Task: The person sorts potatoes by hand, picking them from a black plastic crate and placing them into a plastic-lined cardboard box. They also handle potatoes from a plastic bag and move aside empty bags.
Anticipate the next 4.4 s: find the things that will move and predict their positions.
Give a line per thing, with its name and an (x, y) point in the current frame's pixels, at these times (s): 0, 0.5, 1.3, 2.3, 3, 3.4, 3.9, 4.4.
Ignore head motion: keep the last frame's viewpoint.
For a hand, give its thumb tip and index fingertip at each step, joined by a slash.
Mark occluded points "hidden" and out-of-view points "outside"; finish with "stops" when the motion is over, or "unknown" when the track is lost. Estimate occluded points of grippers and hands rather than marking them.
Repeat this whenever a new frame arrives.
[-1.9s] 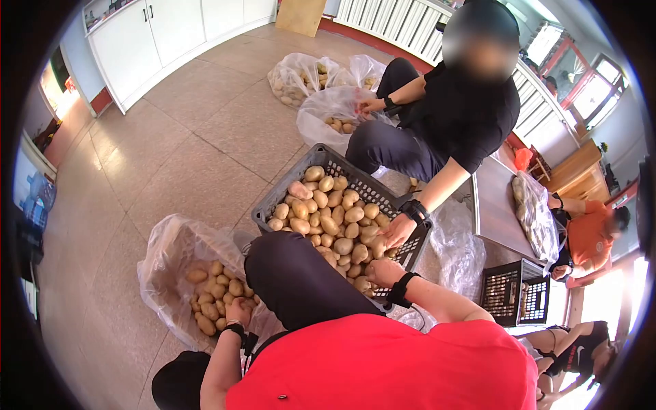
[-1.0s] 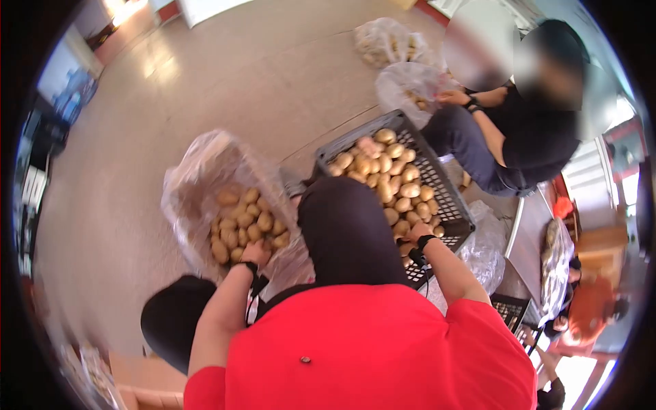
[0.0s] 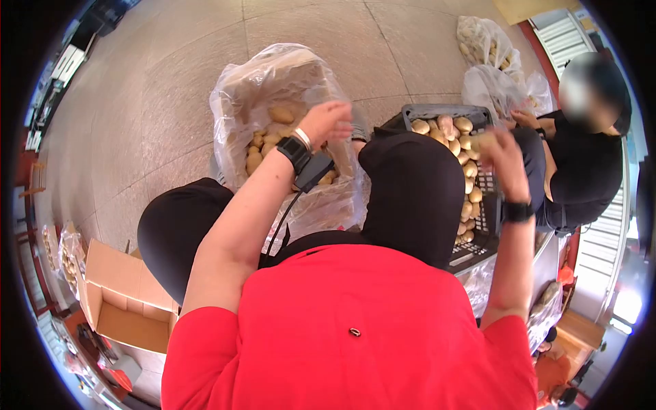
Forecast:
yellow-brown potato: (482, 143) (330, 120) hidden hidden hidden hidden hidden hidden
yellow-brown potato: hidden hidden hidden hidden (391, 100) (318, 153) (319, 163) hidden
left hand: (347, 109)/(350, 108) (338, 105)/(342, 105) (285, 169)/(285, 166) (293, 192)/(283, 187) (377, 82)/(391, 91) (326, 145)/(329, 139) (322, 165)/(321, 156) (283, 184)/(274, 175)
right hand: (483, 144)/(483, 135) (436, 84)/(433, 70) (441, 232)/(446, 230) (431, 224)/(433, 228) (411, 98)/(407, 88) (473, 142)/(473, 137) (454, 233)/(462, 226) (446, 230)/(451, 228)

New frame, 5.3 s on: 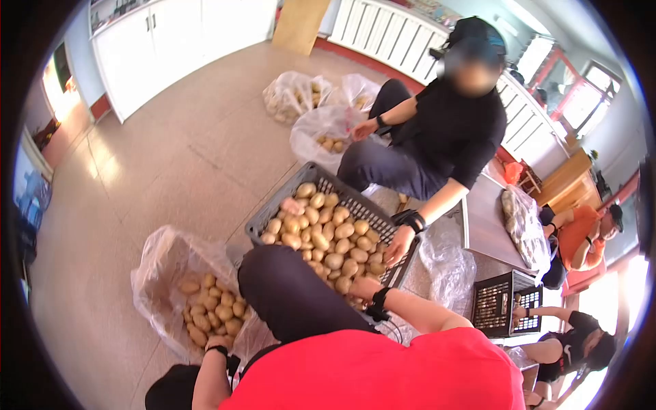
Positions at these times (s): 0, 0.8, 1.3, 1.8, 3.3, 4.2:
yellow-brown potato: hidden (228, 233) (202, 313) hidden hidden hidden
left hand: (230, 339)/(227, 340) (196, 258)/(189, 240) (214, 313)/(208, 312) (226, 328)/(225, 330) (231, 340)/(220, 337) (220, 336)/(204, 339)
right hand: (354, 296)/(353, 296) (226, 234)/(223, 220) (327, 220)/(332, 206) (360, 315)/(359, 309) (355, 317)/(359, 310) (352, 284)/(362, 274)

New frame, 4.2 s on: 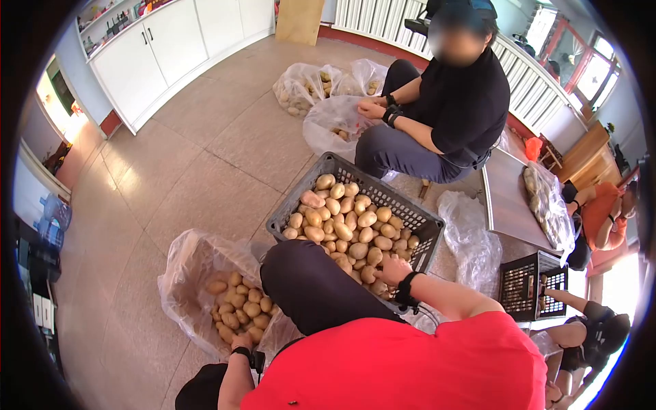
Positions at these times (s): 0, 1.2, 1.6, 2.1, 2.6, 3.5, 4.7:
left hand: (248, 332)/(233, 337) (243, 331)/(231, 333) (247, 331)/(239, 332) (244, 329)/(236, 330) (228, 292)/(224, 290) (252, 328)/(242, 327) (258, 346)/(238, 339)
right hand: (376, 274)/(387, 263) (367, 268)/(374, 267) (371, 258)/(378, 252) (367, 260)/(374, 250) (356, 215)/(357, 205) (352, 220)/(357, 210) (396, 237)/(405, 227)

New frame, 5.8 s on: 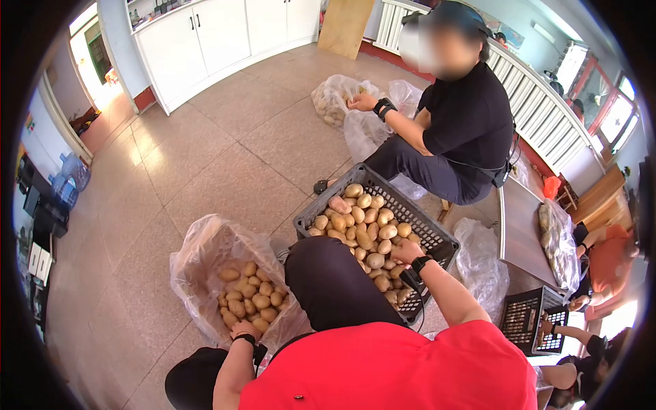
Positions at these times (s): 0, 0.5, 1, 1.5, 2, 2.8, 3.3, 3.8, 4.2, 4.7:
yellow-brown potato: (398, 251) (295, 224) (235, 287) (230, 316) hidden hidden hidden hidden hidden hidden
left hand: (256, 331)/(245, 325) (241, 258)/(244, 254) (241, 285)/(235, 279) (244, 322)/(233, 312) (247, 324)/(230, 315) (235, 321)/(226, 318) (240, 321)/(229, 317) (237, 316)/(228, 314) (247, 311)/(236, 304) (249, 312)/(241, 306)
right hand: (394, 255)/(399, 252) (291, 239)/(291, 215) (280, 227)/(281, 210) (403, 269)/(407, 265) (393, 306)/(398, 305) (393, 316)/(397, 307) (393, 316)/(396, 307) (388, 293)/(390, 291) (395, 264)/(402, 258) (386, 275)/(390, 270)

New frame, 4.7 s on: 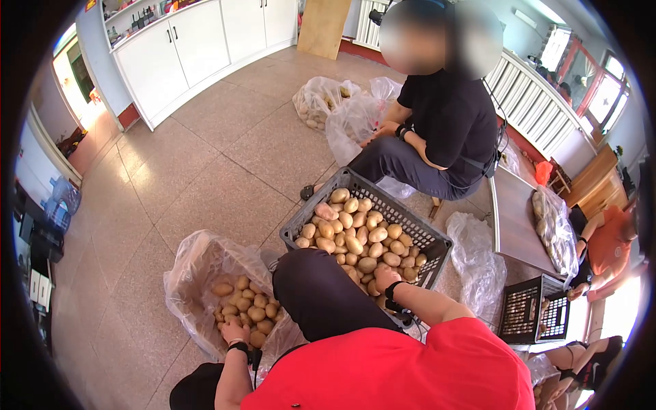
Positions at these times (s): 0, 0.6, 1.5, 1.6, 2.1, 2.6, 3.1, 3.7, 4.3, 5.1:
yellow-brown potato: hidden (388, 262) (226, 288) (229, 301) (230, 321) hidden hidden hidden hidden hidden
brown potato: hidden hidden hidden hidden hidden hidden hidden hidden (389, 262) (227, 280)
left hand: (246, 326)/(236, 321) (243, 310)/(235, 304) (218, 277)/(220, 271) (225, 293)/(222, 288) (227, 314)/(227, 312) (230, 315)/(228, 312) (237, 314)/(236, 309) (237, 313)/(237, 310) (237, 295)/(238, 290) (212, 271)/(229, 262)
right hand: (379, 278)/(382, 274) (372, 267)/(379, 266) (246, 246)/(246, 227) (282, 222)/(285, 207) (401, 260)/(410, 253) (398, 272)/(407, 264) (402, 279)/(406, 270) (402, 273)/(405, 269) (389, 270)/(393, 263) (231, 286)/(218, 269)

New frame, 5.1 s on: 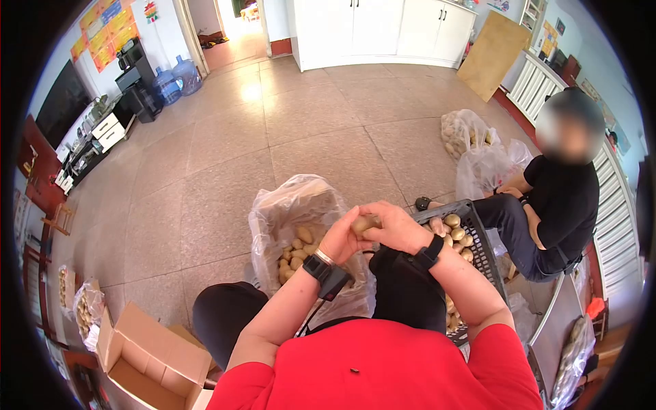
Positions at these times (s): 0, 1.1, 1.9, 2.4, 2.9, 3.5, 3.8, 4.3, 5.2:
brown potato: (365, 225) (298, 257) hidden hidden hidden hidden hidden hidden hidden
left hand: (357, 211)/(372, 214) (304, 258)/(301, 251) (357, 157)/(356, 164) (260, 301)/(259, 288) (196, 306)/(186, 303) (228, 349)/(197, 330) (476, 339)/(489, 321) unknown
right hand: (369, 232)/(364, 213) (432, 341)/(437, 333) (433, 340)/(435, 339) (435, 339)/(436, 336) (435, 338)/(436, 333) (437, 338)/(439, 338) (438, 338)/(439, 337) (434, 338)/(437, 338) (432, 340)/(435, 338)

